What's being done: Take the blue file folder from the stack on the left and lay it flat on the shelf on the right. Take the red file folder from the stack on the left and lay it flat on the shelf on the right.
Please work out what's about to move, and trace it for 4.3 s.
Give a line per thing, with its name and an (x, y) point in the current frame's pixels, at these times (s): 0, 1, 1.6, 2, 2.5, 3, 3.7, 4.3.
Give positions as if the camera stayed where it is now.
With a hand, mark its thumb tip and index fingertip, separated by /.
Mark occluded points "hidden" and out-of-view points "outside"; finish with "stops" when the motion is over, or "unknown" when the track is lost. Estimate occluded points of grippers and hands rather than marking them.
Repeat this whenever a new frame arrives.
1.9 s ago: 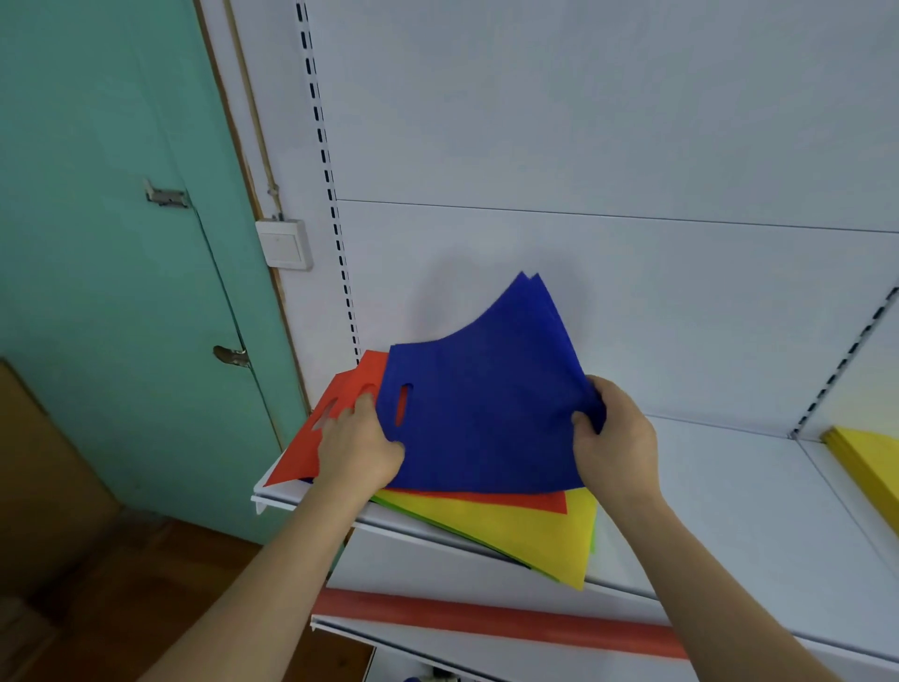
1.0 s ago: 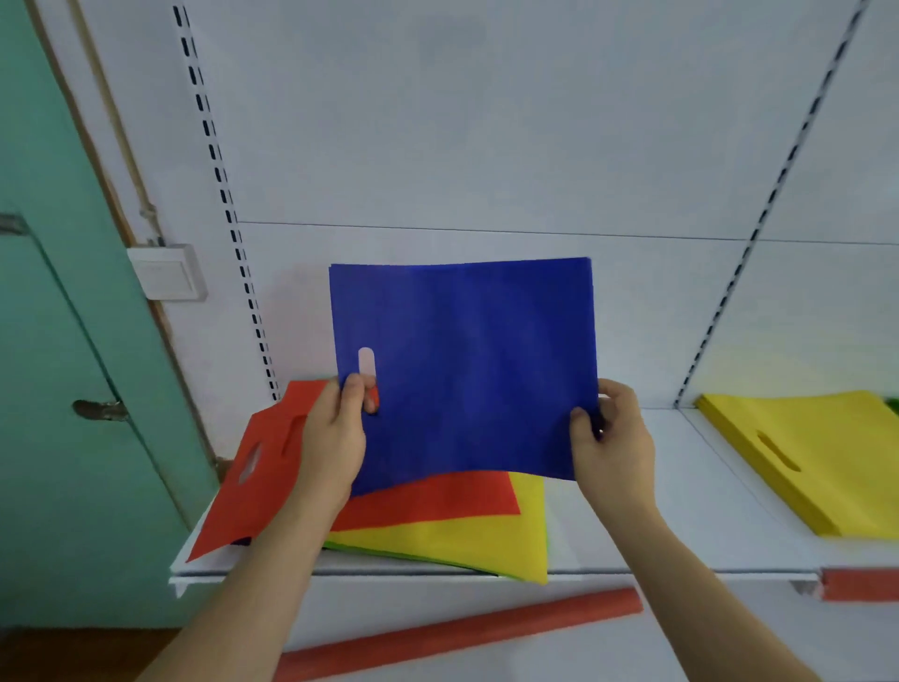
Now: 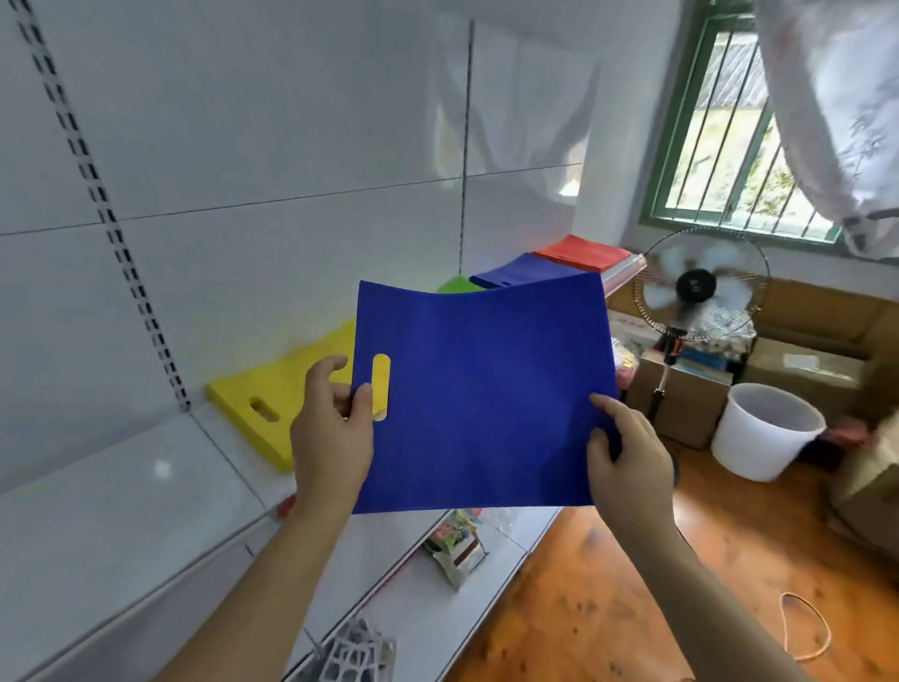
blue file folder: (485, 398) (632, 290) (571, 273) (538, 278) (526, 290) (523, 288) (523, 288) hidden
left hand: (364, 388)/(349, 366) (562, 290)/(563, 283) (532, 281)/(527, 274) (508, 286)/(496, 283) (517, 289)/(493, 298) (521, 284)/(498, 287) (523, 334)/(493, 342) (442, 487)/(395, 527)
right hand: (602, 438)/(595, 404) (702, 318)/(698, 296) (624, 275)/(612, 259) (582, 266)/(569, 256) (554, 279)/(548, 276) (555, 273)/(543, 264) (537, 316)/(503, 308) (438, 432)/(387, 420)

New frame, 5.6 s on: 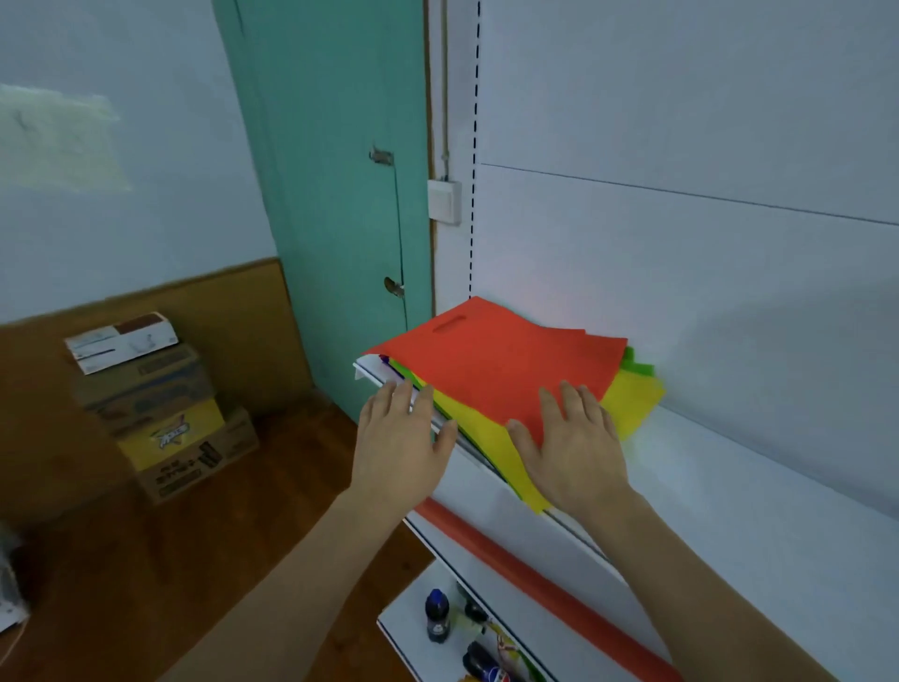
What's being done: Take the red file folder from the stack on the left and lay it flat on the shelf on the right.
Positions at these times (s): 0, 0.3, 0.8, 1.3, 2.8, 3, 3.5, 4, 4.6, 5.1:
red file folder: (499, 359) (505, 356) (514, 360) (513, 372) (488, 358) (493, 358) (487, 346) (548, 277) (582, 314) (737, 468)
left hand: (453, 422)/(430, 386) (448, 369)/(429, 342) (460, 377)/(460, 356) (448, 354)/(425, 326) (423, 323)/(430, 323) (437, 292)/(439, 310) (444, 294)/(441, 309) (439, 233)/(464, 235) (479, 301)/(489, 297) (597, 377)/(612, 360)
right hand: (513, 427)/(547, 396) (499, 389)/(533, 367) (514, 391)/(558, 404) (526, 404)/(604, 407) (426, 363)/(421, 357) (447, 347)/(446, 333) (415, 358)/(426, 358) (609, 349)/(631, 352) (660, 398)/(671, 375) outside

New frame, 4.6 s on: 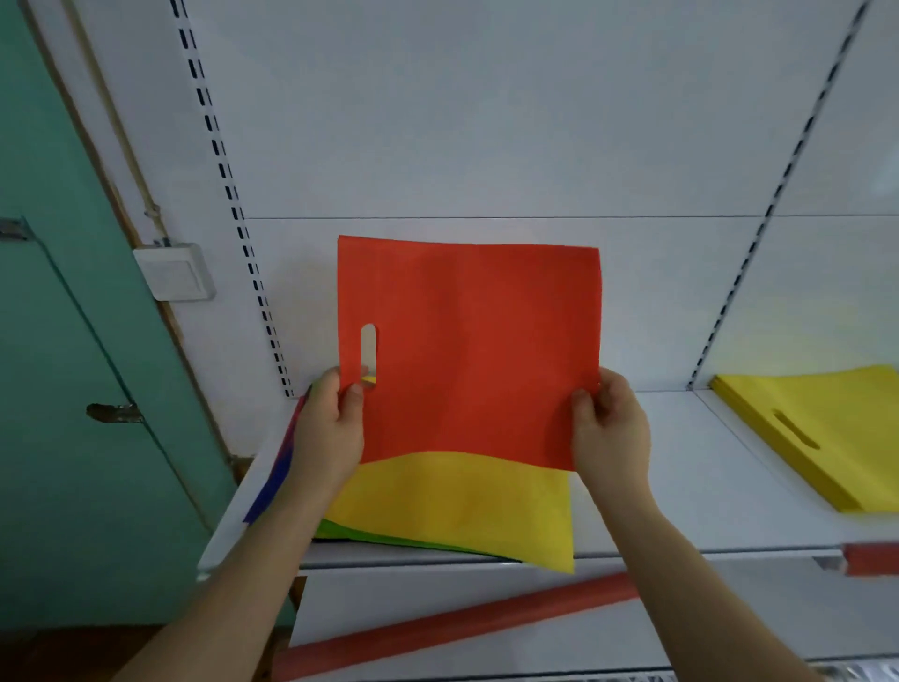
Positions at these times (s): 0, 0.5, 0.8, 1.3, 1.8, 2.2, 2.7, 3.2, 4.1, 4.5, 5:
red file folder: (471, 352) (666, 420) outside outside outside outside outside outside outside stops
left hand: (356, 386)/(367, 376) (547, 408)/(549, 385) (773, 449)/(777, 418) outside outside outside outside outside outside outside outside
right hand: (586, 396)/(584, 374) (838, 505)/(837, 466) outside outside outside outside outside outside outside outside outside

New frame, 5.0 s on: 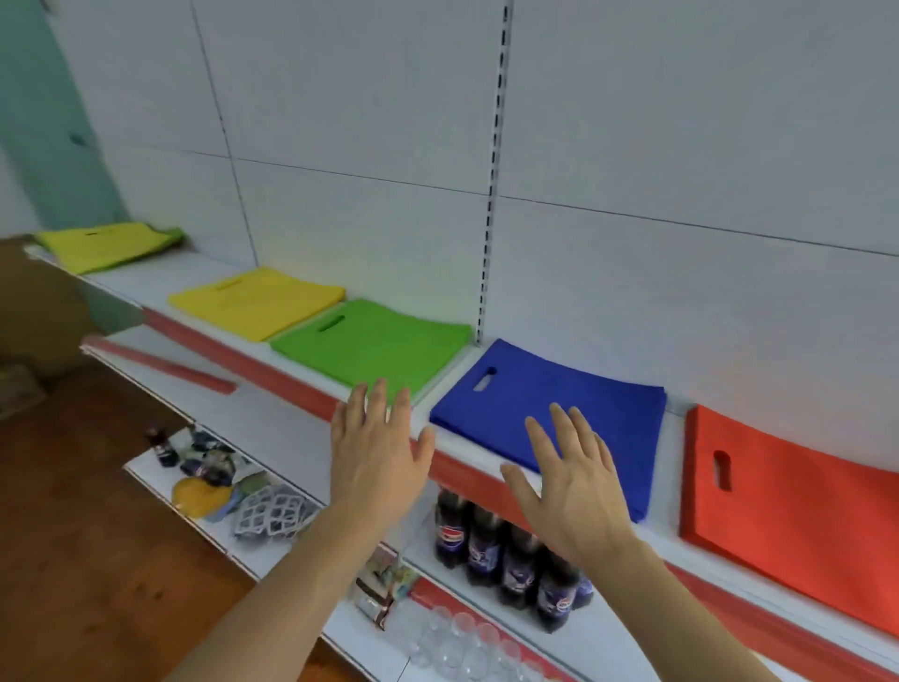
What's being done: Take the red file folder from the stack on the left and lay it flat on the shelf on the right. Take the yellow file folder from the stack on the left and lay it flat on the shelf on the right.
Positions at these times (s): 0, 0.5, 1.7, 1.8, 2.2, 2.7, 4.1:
yellow file folder: (101, 245) (101, 245) (101, 245) (101, 245) (101, 245) (118, 251) (124, 262)
left hand: (429, 427)/(402, 390) (196, 403)/(176, 376) (4, 280)/outside (13, 277)/(6, 264) (48, 250)/(46, 241) (81, 250)/(90, 245) (83, 260)/(98, 248)
right hand: (510, 465)/(533, 419) (262, 409)/(301, 377) (62, 285)/(102, 274) (65, 279)/(105, 271) (81, 251)/(116, 244) (93, 254)/(132, 256) (143, 267)/(140, 270)

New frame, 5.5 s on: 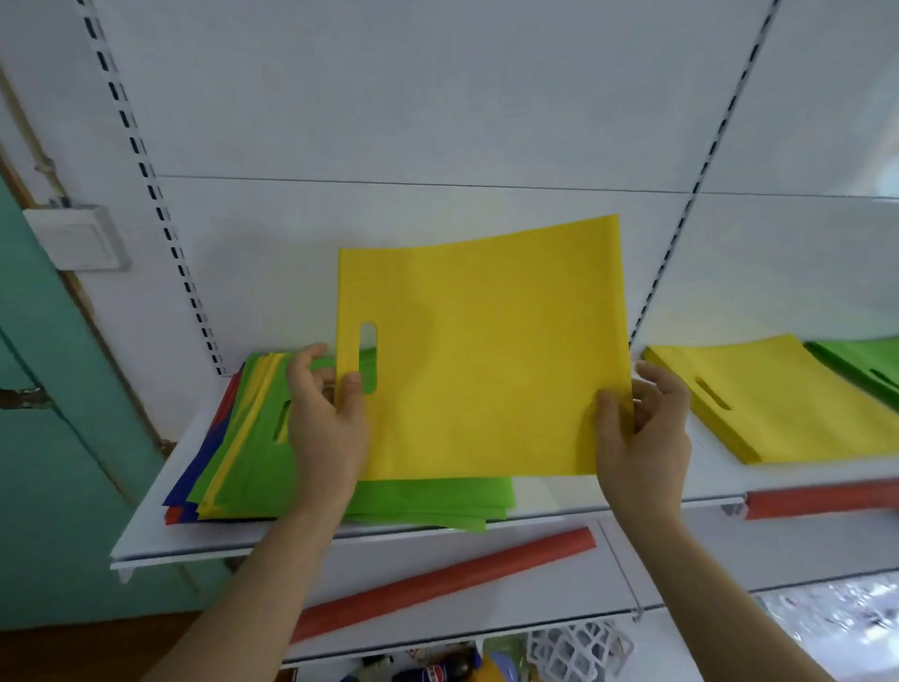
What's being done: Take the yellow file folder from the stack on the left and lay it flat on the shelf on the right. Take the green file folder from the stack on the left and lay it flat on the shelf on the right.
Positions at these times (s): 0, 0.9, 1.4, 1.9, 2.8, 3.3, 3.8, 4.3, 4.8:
yellow file folder: (485, 359) outside outside (866, 395) (705, 401) stops
green file folder: (372, 492) (372, 492) (372, 492) (372, 492) (372, 492) (372, 492) (372, 492) (380, 429) (400, 429)
left hand: (350, 375)/(331, 356) (759, 445)/(756, 424) (729, 410)/(718, 389) (717, 418)/(682, 408) (729, 431)/(687, 411) (638, 513)/(577, 486) (442, 549)/(381, 523) (351, 468)/(289, 446) (366, 471)/(329, 450)
right hand: (610, 399)/(636, 376) outside outside (841, 427)/(838, 397) (837, 421)/(811, 388) (738, 473)/(710, 424) (552, 504)/(541, 449) (423, 456)/(430, 422) (441, 449)/(487, 433)

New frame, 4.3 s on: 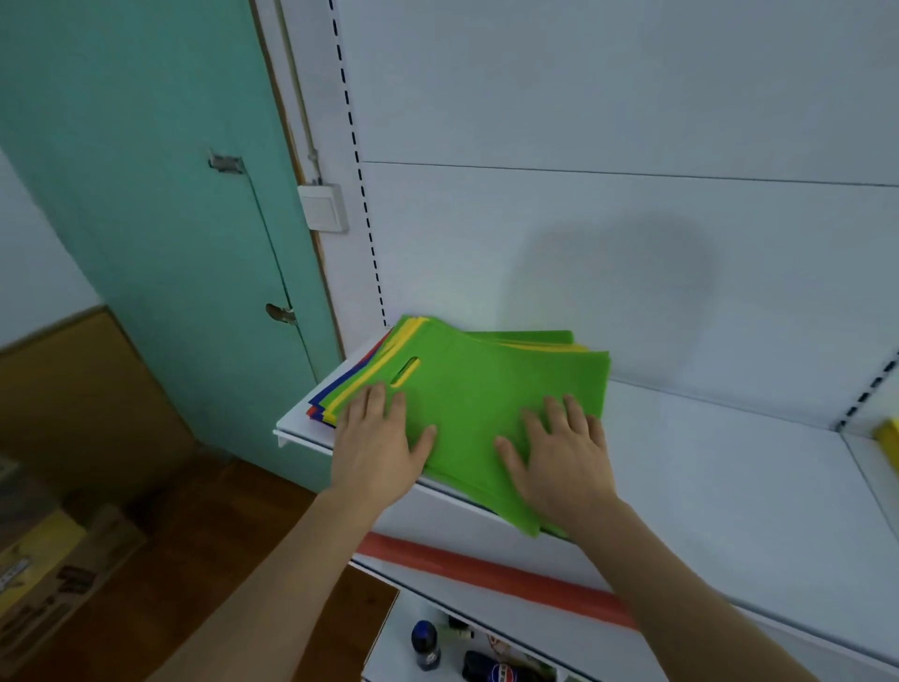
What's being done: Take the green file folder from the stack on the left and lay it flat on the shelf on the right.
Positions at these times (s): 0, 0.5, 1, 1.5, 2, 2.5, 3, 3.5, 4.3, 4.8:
green file folder: (485, 408) (495, 412) (509, 418) (524, 414) (543, 402) (538, 354) (561, 356) (830, 544) outside outside
left hand: (435, 426)/(399, 392) (447, 434)/(430, 408) (452, 438)/(449, 399) (463, 436)/(442, 416) (445, 368)/(432, 358) (413, 319)/(407, 305) (417, 339)/(431, 354) (619, 432)/(634, 421) outside outside
right hand: (500, 440)/(526, 415) (524, 442)/(584, 447) (598, 458)/(599, 456) (645, 460)/(635, 440) (665, 439)/(676, 400) (655, 425)/(660, 410) (681, 451)/(742, 411) outside unknown

